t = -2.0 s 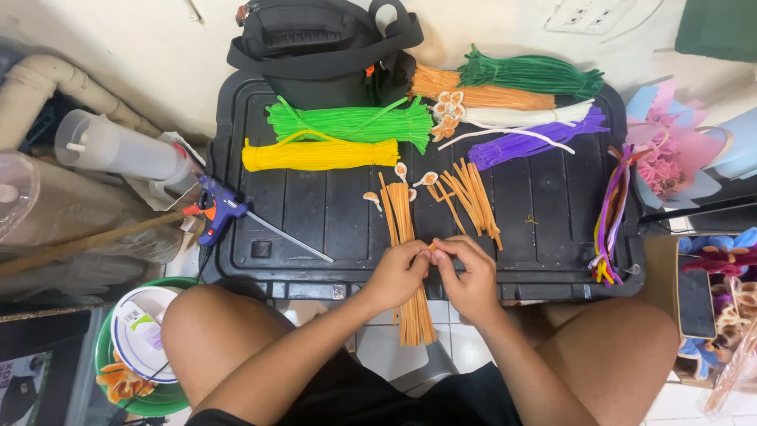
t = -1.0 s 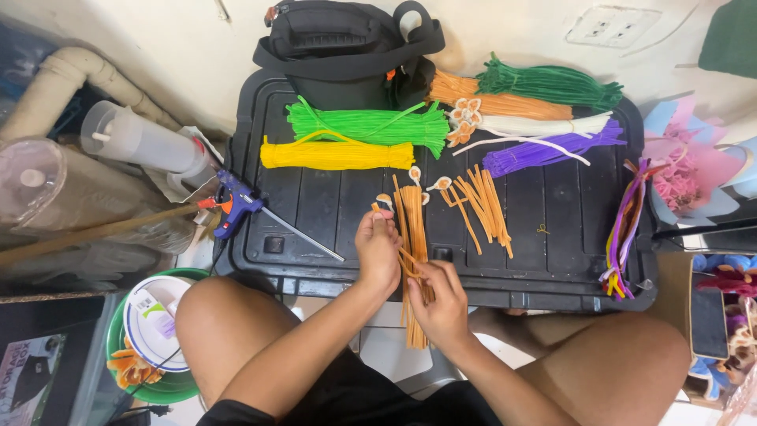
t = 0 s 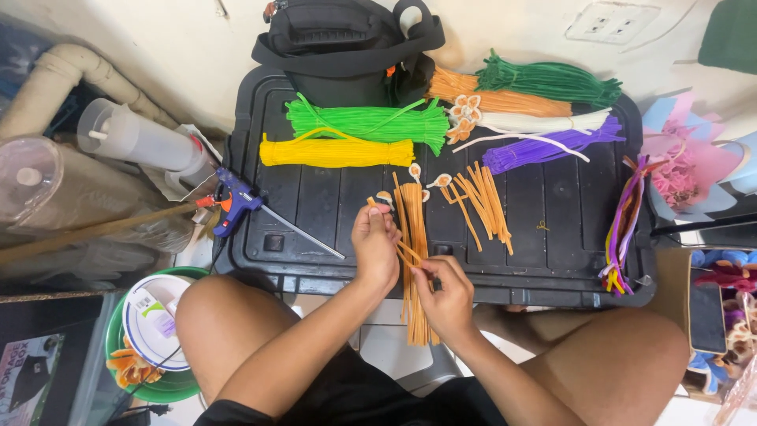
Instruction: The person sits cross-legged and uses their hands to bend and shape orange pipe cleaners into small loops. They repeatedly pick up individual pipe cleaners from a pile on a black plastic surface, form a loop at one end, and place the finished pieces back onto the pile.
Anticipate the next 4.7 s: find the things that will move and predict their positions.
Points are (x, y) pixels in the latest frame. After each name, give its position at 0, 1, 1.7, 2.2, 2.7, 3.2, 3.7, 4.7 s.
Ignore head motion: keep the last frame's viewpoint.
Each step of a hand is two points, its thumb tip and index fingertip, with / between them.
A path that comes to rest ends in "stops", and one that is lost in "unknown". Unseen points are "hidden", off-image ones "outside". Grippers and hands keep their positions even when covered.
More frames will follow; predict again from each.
orange pipe cleaner: (400, 244) (404, 237) (496, 211) hidden hidden hidden hidden hidden
orange pipe cleaner: hidden hidden (406, 248) (425, 235) (434, 244) (431, 246) (433, 241) (440, 247)
left hand: (373, 209)/(388, 208) (384, 209)/(400, 209) (405, 245)/(400, 246) (428, 237)/(429, 245) (416, 220)/(434, 226) (425, 234)/(443, 230) (428, 241)/(441, 248) (435, 248)/(446, 259)
right hand: (413, 266)/(419, 266) (425, 268)/(428, 273) (496, 231)/(506, 232) (433, 266)/(420, 261) (429, 269)/(421, 266) (428, 269)/(422, 275) (441, 267)/(452, 231) (450, 261)/(451, 236)

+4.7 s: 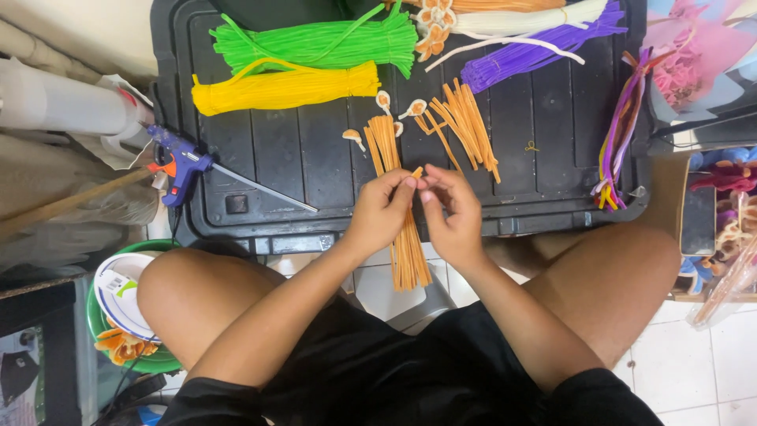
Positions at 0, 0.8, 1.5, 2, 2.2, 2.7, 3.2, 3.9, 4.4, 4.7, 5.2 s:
orange pipe cleaner: (415, 178) (424, 183) (425, 184) (425, 190) (426, 192) (385, 203) stops
left hand: (410, 180)/(423, 190) (416, 189)/(428, 199) (418, 188)/(427, 205) (419, 198)/(430, 217) (420, 199)/(427, 220) (373, 155)/(394, 165) (369, 155)/(390, 163) (385, 156)/(405, 162) (385, 157)/(407, 163) (382, 156)/(405, 161) (375, 156)/(401, 162)
right hand: (427, 192)/(426, 165) (434, 181)/(430, 177) (433, 184)/(427, 174) (431, 187)/(424, 180) (434, 190)/(430, 183) (386, 231)/(393, 218) (392, 227)/(398, 221) (395, 230)/(395, 210) (388, 236)/(395, 214) stops

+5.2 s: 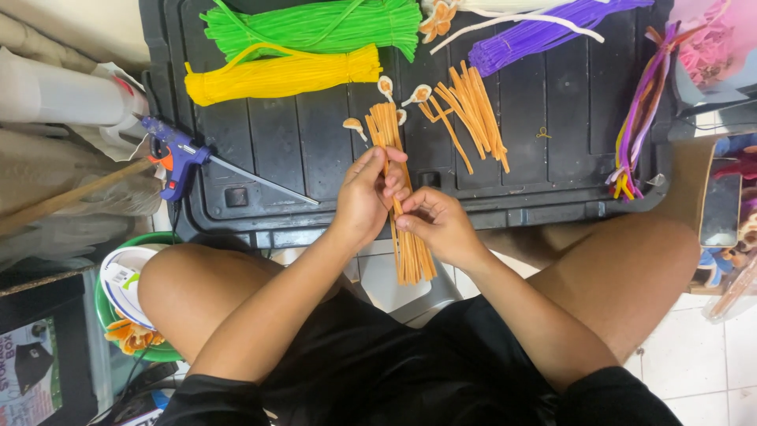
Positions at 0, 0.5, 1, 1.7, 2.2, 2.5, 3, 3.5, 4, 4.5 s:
orange pipe cleaner: (394, 195) (394, 199) (393, 201) (388, 199) (393, 198) (392, 201) (382, 203) (376, 205) (381, 204) (385, 200)
left hand: (377, 149)/(404, 155) (374, 145)/(396, 157) (368, 145)/(388, 156) (362, 144)/(381, 152) (373, 145)/(396, 154) (371, 145)/(395, 154) (365, 147)/(388, 158) (354, 152)/(376, 162) (359, 148)/(382, 157) (365, 147)/(390, 148)
right hand: (396, 226)/(403, 211) (399, 223)/(403, 212) (401, 223)/(400, 212) (402, 219)/(402, 214) (405, 218)/(406, 213) (405, 218)/(405, 217) (393, 223)/(391, 221) (385, 223)/(385, 221) (391, 221)/(390, 222) (398, 220)/(395, 220)

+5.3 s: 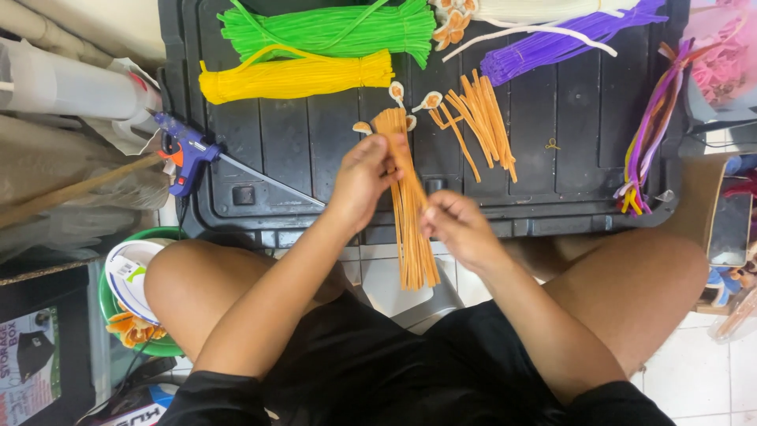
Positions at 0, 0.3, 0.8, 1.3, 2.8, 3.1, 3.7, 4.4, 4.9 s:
orange pipe cleaner: (410, 178) (492, 132) hidden hidden hidden hidden hidden hidden hidden
orange pipe cleaner: hidden hidden (396, 188) (424, 223) (437, 189) (438, 187) (433, 185) (399, 191) (393, 185)
left hand: (380, 140)/(399, 136) (408, 181)/(394, 179) (390, 169)/(387, 173) (406, 171)/(407, 175) (434, 191)/(438, 221) (434, 191)/(439, 221) (427, 186)/(436, 209) (364, 145)/(387, 151) (361, 143)/(385, 147)
right hand: (428, 209)/(425, 210) (499, 163)/(498, 159) (407, 214)/(407, 195) (418, 210)/(411, 203) (442, 189)/(439, 179) (443, 190)/(440, 176) (442, 191)/(438, 172) (408, 211)/(418, 195) (412, 207)/(412, 204)

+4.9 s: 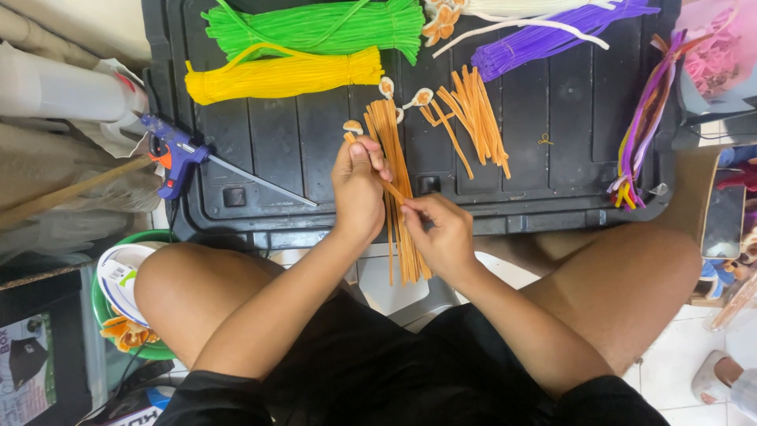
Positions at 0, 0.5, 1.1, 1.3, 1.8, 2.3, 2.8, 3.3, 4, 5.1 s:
orange pipe cleaner: (386, 185) (384, 181) (382, 179) (377, 175) (468, 111) hidden hidden hidden hidden hidden
orange pipe cleaner: hidden hidden hidden hidden hidden hidden (395, 192) (392, 194) (395, 184) (429, 190)
left hand: (353, 143)/(376, 147) (343, 145)/(364, 146) (341, 145)/(364, 146) (341, 145)/(366, 146) (395, 158)/(399, 163) (397, 179)/(389, 171) (394, 183)/(384, 169) (385, 169)/(380, 156) (385, 164)/(382, 168) (394, 157)/(425, 153)
right hand: (405, 207)/(405, 203) (412, 201)/(412, 199) (416, 199)/(415, 200) (416, 199)/(414, 202) (499, 148)/(493, 151) (422, 193)/(418, 188) (406, 209)/(407, 211) (410, 202)/(401, 197) (403, 210)/(397, 202) (417, 211)/(408, 221)

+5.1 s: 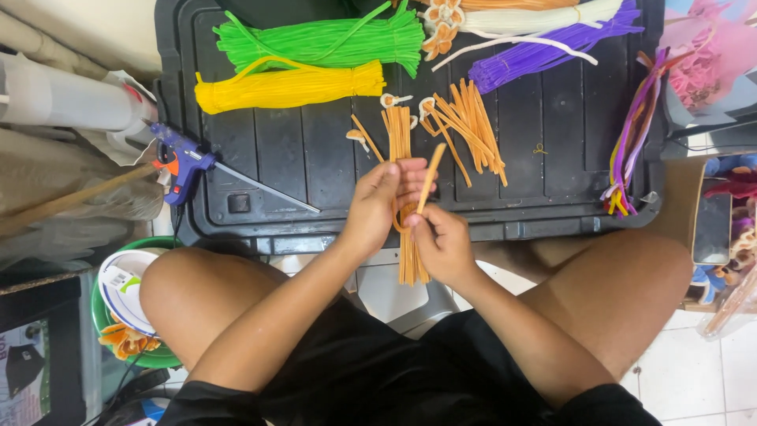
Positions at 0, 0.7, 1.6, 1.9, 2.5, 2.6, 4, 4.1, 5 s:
orange pipe cleaner: (426, 195) (422, 185) (401, 193) (433, 193) (436, 200) (435, 200) (425, 196) (408, 182) (385, 193)
left hand: (392, 163)/(422, 159) (421, 185)/(437, 207) (396, 169)/(416, 181) (430, 197)/(438, 223) (433, 209)/(441, 233) (435, 208)/(442, 235) (423, 206)/(439, 226) (406, 190)/(428, 205) (360, 158)/(385, 173)
right hand: (415, 215)/(405, 226) (442, 188)/(437, 186) (438, 218)/(448, 242) (447, 196)/(452, 173) (445, 196)/(443, 182) (444, 196)/(442, 182) (445, 198)/(446, 175) (442, 202)/(443, 195) (402, 223)/(414, 208)

